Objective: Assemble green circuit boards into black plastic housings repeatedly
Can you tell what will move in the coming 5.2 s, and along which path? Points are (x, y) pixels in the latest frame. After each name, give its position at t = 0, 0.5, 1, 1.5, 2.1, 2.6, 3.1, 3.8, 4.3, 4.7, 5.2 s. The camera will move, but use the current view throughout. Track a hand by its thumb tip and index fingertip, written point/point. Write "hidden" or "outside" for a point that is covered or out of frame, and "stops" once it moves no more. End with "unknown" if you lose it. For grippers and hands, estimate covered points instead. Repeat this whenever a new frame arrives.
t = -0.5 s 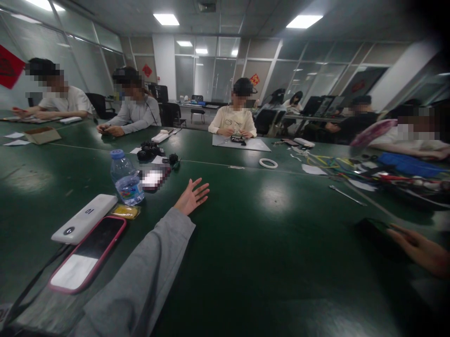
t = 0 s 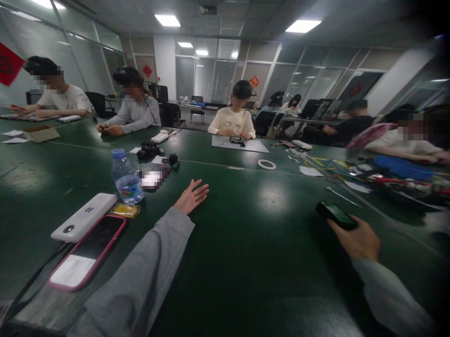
green circuit board: (338, 214) (209, 189) (204, 188) (205, 189) (201, 185) (197, 189) stops
black plastic housing: (335, 216) (211, 191) (204, 189) (205, 190) (199, 193) (205, 190) stops
left hand: (194, 181)/(201, 180) (205, 186)/(203, 182) (202, 185)/(198, 181) (200, 184)/(198, 178) (191, 180)/(207, 185) (188, 179)/(205, 182) (186, 178)/(201, 181) (188, 179)/(202, 182) (199, 183)/(204, 182) stops
right hand: (327, 221)/(343, 217) (211, 200)/(212, 185) (208, 193)/(212, 187) (208, 194)/(210, 185) (198, 203)/(201, 187) (204, 197)/(210, 182) (210, 194)/(214, 179) (208, 195)/(209, 182) stops

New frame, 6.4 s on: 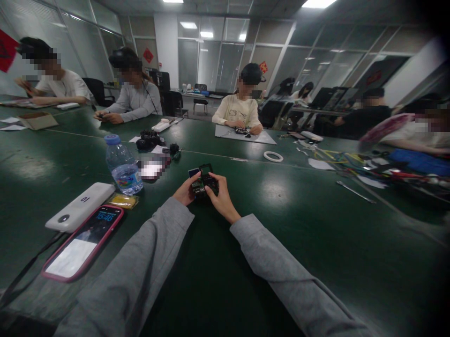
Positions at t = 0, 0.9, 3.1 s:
black plastic housing: (210, 180) (216, 180) (404, 236)
left hand: (201, 173)/(207, 173) (198, 171)/(203, 169) (192, 168)/(201, 173)
right hand: (208, 186)/(211, 174) (227, 179)/(225, 171) (305, 204)/(322, 188)

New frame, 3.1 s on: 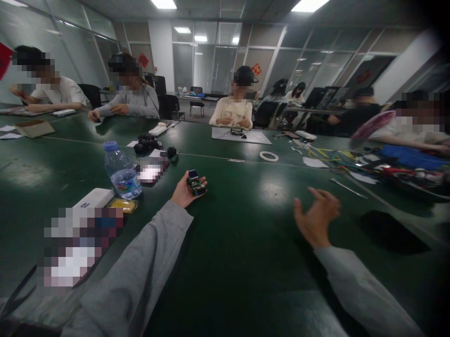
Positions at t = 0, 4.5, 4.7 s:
green circuit board: (196, 183) hidden (316, 193)
black plastic housing: (388, 229) hidden (315, 196)

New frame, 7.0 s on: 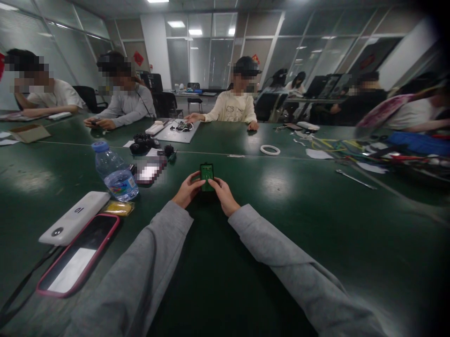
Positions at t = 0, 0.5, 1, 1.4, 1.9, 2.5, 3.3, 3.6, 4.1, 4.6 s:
left hand: (204, 181)/(201, 172) (205, 183)/(202, 172) (205, 183)/(201, 172) (203, 182)/(200, 172) (203, 179)/(206, 173) (196, 173)/(203, 174) (197, 173)/(204, 173) stops
right hand: (209, 180)/(208, 177) (208, 180)/(208, 177) (208, 180)/(208, 177) (206, 183)/(208, 176) (210, 184)/(216, 169) (196, 191)/(205, 172) (204, 183)/(208, 179) stops

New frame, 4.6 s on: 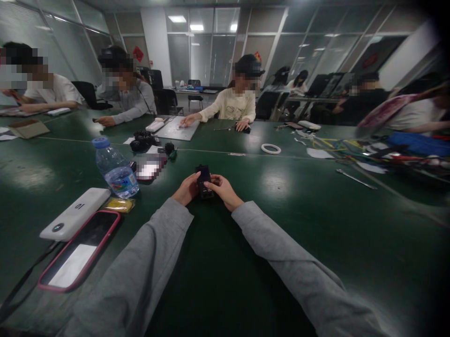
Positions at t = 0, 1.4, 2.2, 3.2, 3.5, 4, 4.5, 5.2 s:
green circuit board: (205, 183) (203, 182) (201, 182) (203, 183) (202, 182) (202, 178) (198, 176) (198, 178)
black plastic housing: (205, 182) (203, 181) (201, 181) (204, 182) (202, 182) (202, 178) (214, 163) (212, 175)
left hand: (201, 172)/(209, 172) (199, 172)/(207, 173) (203, 176)/(206, 172) (205, 180)/(206, 170) (196, 169)/(207, 172) (195, 168)/(204, 171) (192, 168)/(203, 173) (195, 171)/(202, 176)
right hand: (206, 183)/(209, 177) (205, 181)/(208, 177) (203, 183)/(207, 176) (206, 181)/(207, 177) (204, 182)/(206, 176) (199, 191)/(207, 172) (216, 173)/(225, 161) (217, 174)/(213, 174)

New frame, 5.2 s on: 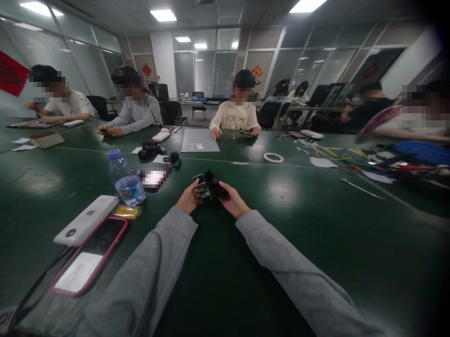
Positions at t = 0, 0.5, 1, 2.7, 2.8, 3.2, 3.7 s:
green circuit board: (202, 187) (201, 186) (200, 186) (199, 186) (199, 186) (198, 182) (215, 181)
black plastic housing: (215, 185) (216, 184) (222, 184) (409, 228) stops
left hand: (199, 180)/(205, 185) (198, 179)/(205, 183) (196, 178)/(204, 180) (191, 176)/(201, 180) (191, 176)/(201, 179) (190, 177)/(201, 180) (195, 177)/(205, 175)

